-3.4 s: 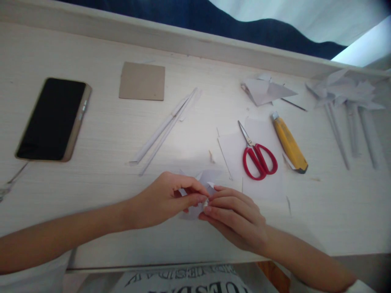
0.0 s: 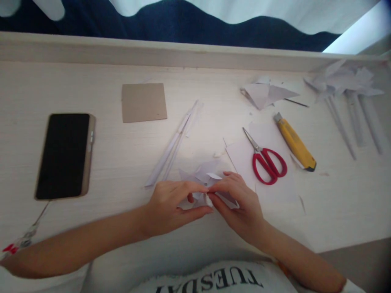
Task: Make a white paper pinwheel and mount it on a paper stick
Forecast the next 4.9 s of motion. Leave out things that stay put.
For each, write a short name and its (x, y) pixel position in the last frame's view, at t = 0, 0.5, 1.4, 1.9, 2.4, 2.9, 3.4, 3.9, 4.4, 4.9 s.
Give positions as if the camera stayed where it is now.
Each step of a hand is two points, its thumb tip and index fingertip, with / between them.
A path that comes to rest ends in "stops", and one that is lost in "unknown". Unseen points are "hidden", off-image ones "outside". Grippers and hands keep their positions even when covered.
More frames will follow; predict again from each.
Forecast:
white paper pinwheel head: (206, 186) (207, 187) (207, 190) (206, 190) (206, 190) (206, 189) (210, 187) (209, 187) (210, 191) (215, 189)
left hand: (210, 213)/(206, 193) (210, 213)/(206, 196) (211, 220)/(207, 199) (210, 218)/(207, 202) (210, 217)/(207, 206) (209, 217)/(208, 206) (206, 222)/(204, 187) (198, 203)/(200, 202) (205, 196)/(205, 196) (211, 195)/(210, 196)
right hand: (213, 196)/(211, 195) (213, 199)/(211, 197) (215, 202)/(213, 203) (215, 200)/(213, 201) (215, 200)/(212, 203) (215, 199)/(212, 203) (222, 199)/(220, 202) (221, 199)/(215, 200) (223, 209)/(214, 207) (232, 230)/(220, 204)

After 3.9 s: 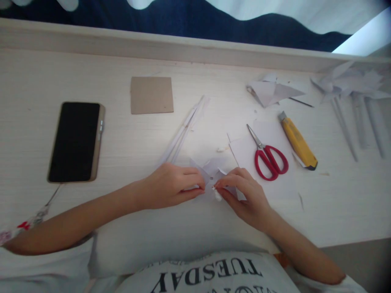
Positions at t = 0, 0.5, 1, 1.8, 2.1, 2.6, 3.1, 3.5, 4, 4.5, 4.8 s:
white paper pinwheel head: (212, 177) (213, 181) (217, 180) (220, 181) (217, 184) (217, 179) (217, 183) stops
left hand: (201, 192)/(203, 192) (208, 186)/(207, 186) (213, 185)/(212, 186) (212, 187)/(209, 186) (209, 187)/(209, 185) (210, 189)/(213, 183) (208, 190)/(211, 188) (213, 188)/(214, 190) (217, 189)/(219, 190) (221, 191)/(223, 191) (220, 193)/(224, 191)
right hand: (223, 189)/(217, 189) (224, 199)/(216, 196) (232, 218)/(222, 193) (233, 215)/(228, 213) (233, 224)/(226, 210) (231, 214)/(227, 203) (240, 199)/(238, 189) (237, 200)/(227, 194) (230, 198)/(226, 194) (228, 197)/(225, 193) (227, 200)/(223, 194)

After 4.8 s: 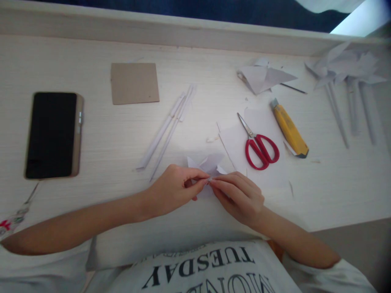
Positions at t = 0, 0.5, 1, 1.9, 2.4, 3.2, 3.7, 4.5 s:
right hand: (216, 191)/(210, 185) (214, 197)/(208, 186) (220, 194)/(214, 188) (219, 197)/(214, 191) (218, 196)/(210, 185) (216, 197)/(214, 178) (218, 198)/(216, 180) (218, 196)/(218, 185)

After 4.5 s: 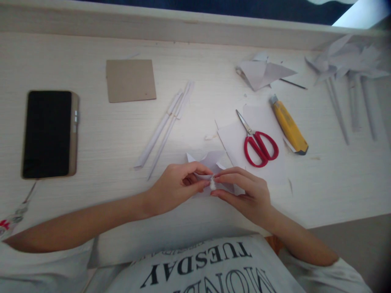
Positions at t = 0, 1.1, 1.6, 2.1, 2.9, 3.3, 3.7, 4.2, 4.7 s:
left hand: (209, 185)/(213, 177) (209, 180)/(213, 177) (211, 182)/(214, 179) (209, 184)/(213, 181) (210, 184)/(214, 178) (210, 187)/(214, 182) (209, 188)/(213, 185) (210, 187)/(214, 180) (211, 184)/(210, 187)

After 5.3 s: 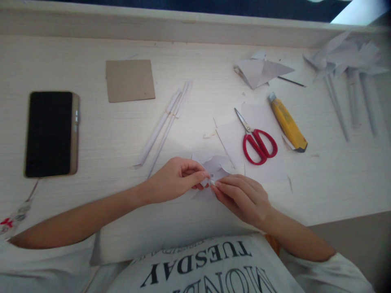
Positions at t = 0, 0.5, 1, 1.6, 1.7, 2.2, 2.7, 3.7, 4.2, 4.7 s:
left hand: (210, 178)/(210, 183) (210, 181)/(210, 186) (209, 181)/(209, 187) (209, 183)/(209, 188) (210, 184)/(210, 188) (213, 190)/(214, 180) (215, 199)/(218, 185) (212, 196)/(218, 186) (212, 203)/(214, 186) (206, 187)/(215, 188)
right hand: (215, 190)/(216, 187) (214, 194)/(213, 190) (213, 194)/(213, 192) (217, 198)/(210, 192) (215, 199)/(210, 191) (215, 197)/(215, 190) (217, 199)/(217, 192) (218, 194)/(216, 193) (239, 166)/(228, 160) (224, 178)/(219, 178)

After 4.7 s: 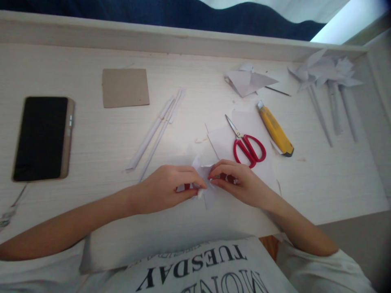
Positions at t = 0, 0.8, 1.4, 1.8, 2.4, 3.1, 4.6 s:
left hand: (197, 191)/(206, 192) (199, 192)/(201, 189) (200, 191)/(196, 190) (200, 191)/(201, 192) (199, 190)/(199, 191) (200, 190)/(204, 184) (201, 188)/(205, 182)

